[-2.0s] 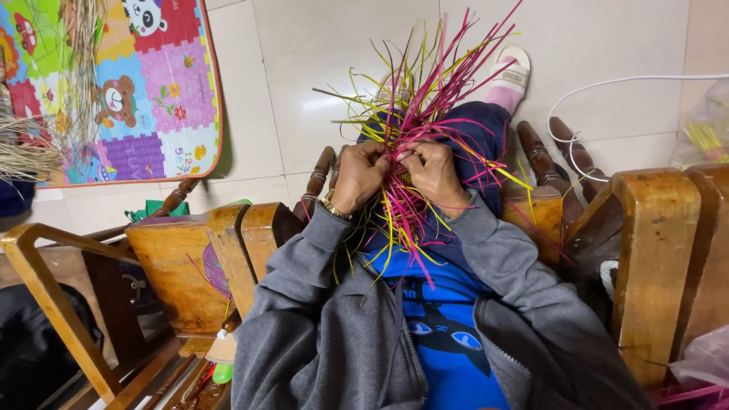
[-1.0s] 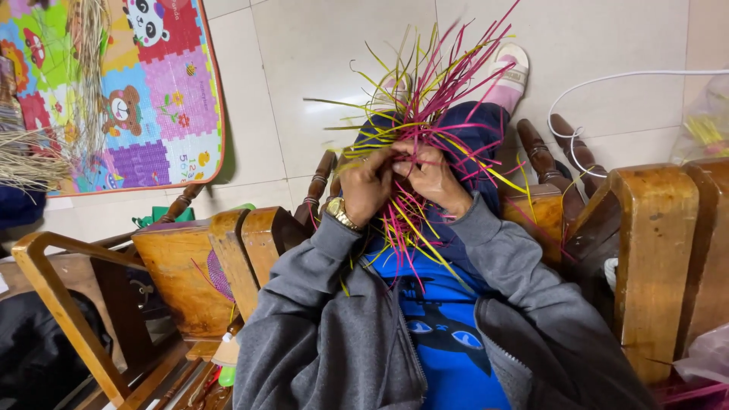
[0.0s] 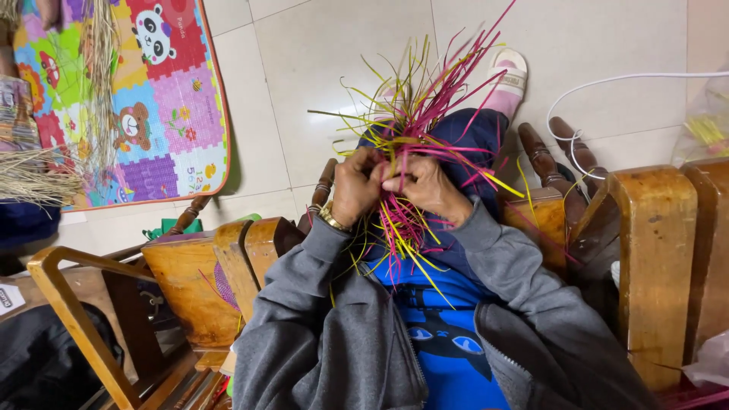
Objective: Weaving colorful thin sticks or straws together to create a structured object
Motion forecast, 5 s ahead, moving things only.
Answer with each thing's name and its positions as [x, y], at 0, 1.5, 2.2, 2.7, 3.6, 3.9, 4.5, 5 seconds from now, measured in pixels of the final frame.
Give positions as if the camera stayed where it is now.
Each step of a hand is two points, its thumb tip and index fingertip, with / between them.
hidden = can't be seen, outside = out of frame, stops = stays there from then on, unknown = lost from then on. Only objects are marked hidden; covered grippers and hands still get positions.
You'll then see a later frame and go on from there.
left hand: [384, 165]/[383, 161] [368, 172]/[373, 169] [382, 166]/[382, 161] stops
right hand: [380, 182]/[382, 181] [376, 165]/[371, 166] [383, 160]/[385, 157] [384, 174]/[380, 176] [384, 165]/[380, 163] [394, 173]/[388, 172] [394, 160]/[393, 156] [394, 165]/[393, 154]

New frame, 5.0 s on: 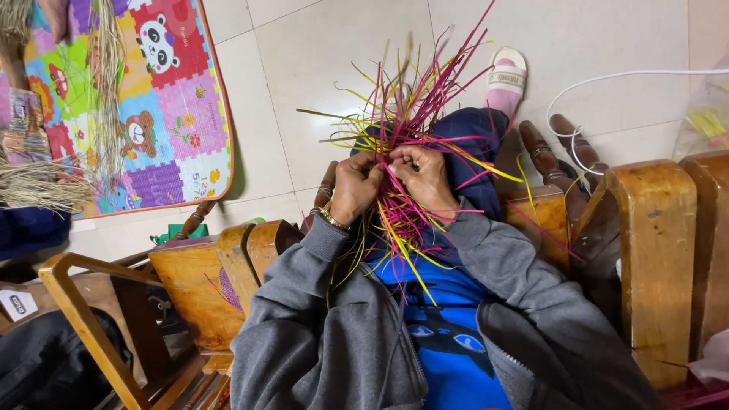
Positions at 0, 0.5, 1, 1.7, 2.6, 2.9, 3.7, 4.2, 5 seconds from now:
pink and yellow woven straw piece: [398, 153] [400, 151] [400, 152] [404, 163] [384, 167] [381, 186] [374, 174] stops
left hand: [382, 165]/[387, 161] [384, 166]/[389, 160] [384, 165]/[389, 162] [377, 163]/[383, 170] [352, 197]/[356, 204] [363, 193]/[363, 200] [362, 195]/[359, 194] [354, 191]/[353, 191] [351, 205]/[357, 206]
right hand: [392, 165]/[391, 155] [388, 172]/[388, 152] [388, 170]/[390, 160] [376, 211]/[375, 219] [387, 202]/[376, 201] [354, 147]/[341, 141] [363, 197]/[349, 189] [351, 206]/[350, 208] [346, 198]/[337, 198]

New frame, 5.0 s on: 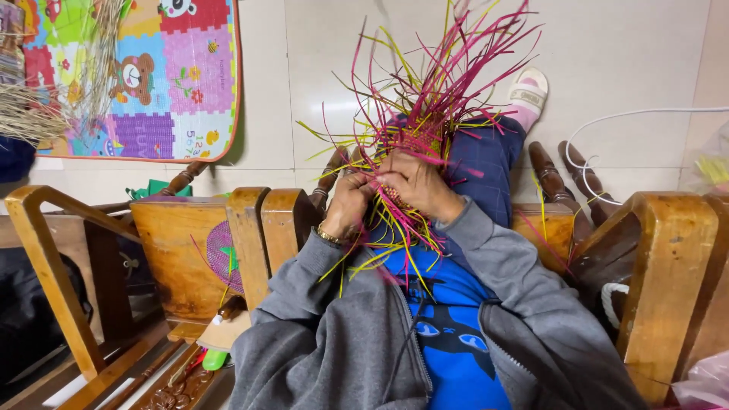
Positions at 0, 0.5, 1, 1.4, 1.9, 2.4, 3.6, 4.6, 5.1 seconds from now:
left hand: [378, 184]/[383, 187] [385, 180]/[391, 182] [385, 177]/[389, 176] [380, 178]/[388, 179] [376, 181]/[382, 183] [377, 182]/[381, 182] [379, 181]/[384, 178] [387, 174]/[387, 169] [385, 176]/[393, 173]
right hand: [381, 175]/[372, 174] [391, 183]/[386, 186] [394, 175]/[390, 173] [382, 186]/[379, 179] [381, 205]/[385, 210] [373, 182]/[371, 175] [388, 183]/[383, 188] [388, 166]/[381, 163] [400, 180]/[387, 179]

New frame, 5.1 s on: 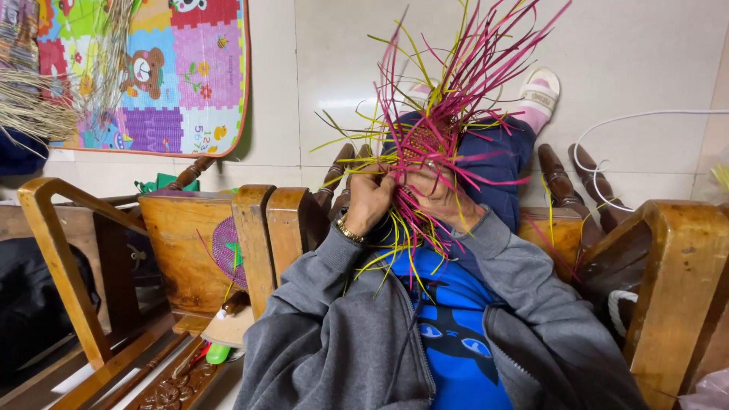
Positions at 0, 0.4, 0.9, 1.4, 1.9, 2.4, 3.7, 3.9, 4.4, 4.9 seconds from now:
right hand: [406, 182]/[394, 180] [417, 172]/[410, 170] [413, 180]/[400, 175] [400, 180]/[399, 182] [402, 179]/[397, 167] [393, 175]/[387, 169] [400, 180]/[395, 182] [390, 166]/[393, 171] [399, 177]/[394, 174] [401, 161]/[406, 159]

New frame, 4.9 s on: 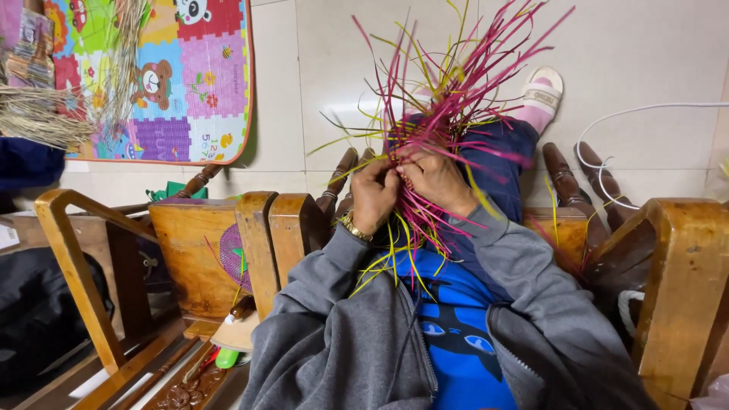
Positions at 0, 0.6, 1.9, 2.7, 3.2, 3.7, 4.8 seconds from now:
left hand: [391, 170]/[395, 164] [396, 170]/[392, 176] [374, 178]/[379, 184] [380, 165]/[378, 171] [380, 161]/[378, 166] [386, 164]/[386, 168] [362, 180]/[364, 181]
right hand: [399, 163]/[404, 162] [380, 157]/[376, 160] [362, 171]/[369, 159] [449, 96]/[456, 112] [470, 85]/[466, 116] [468, 107]/[482, 96] [443, 138]/[458, 126]

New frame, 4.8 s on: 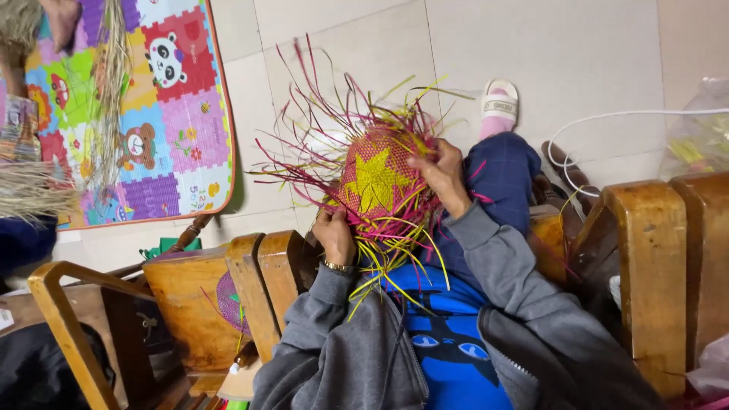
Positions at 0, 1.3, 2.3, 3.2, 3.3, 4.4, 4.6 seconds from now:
left hand: [342, 210]/[343, 211] [358, 203]/[361, 207] [383, 197]/[381, 195] [368, 205]/[375, 198] [368, 202]/[374, 192] [370, 197]/[377, 193] [374, 200]/[377, 196]
right hand: [406, 160]/[419, 147] [441, 158]/[474, 132] [387, 207]/[385, 203] [380, 200]/[374, 192] [376, 197]/[370, 191] [385, 200]/[379, 191] [383, 199]/[375, 191]

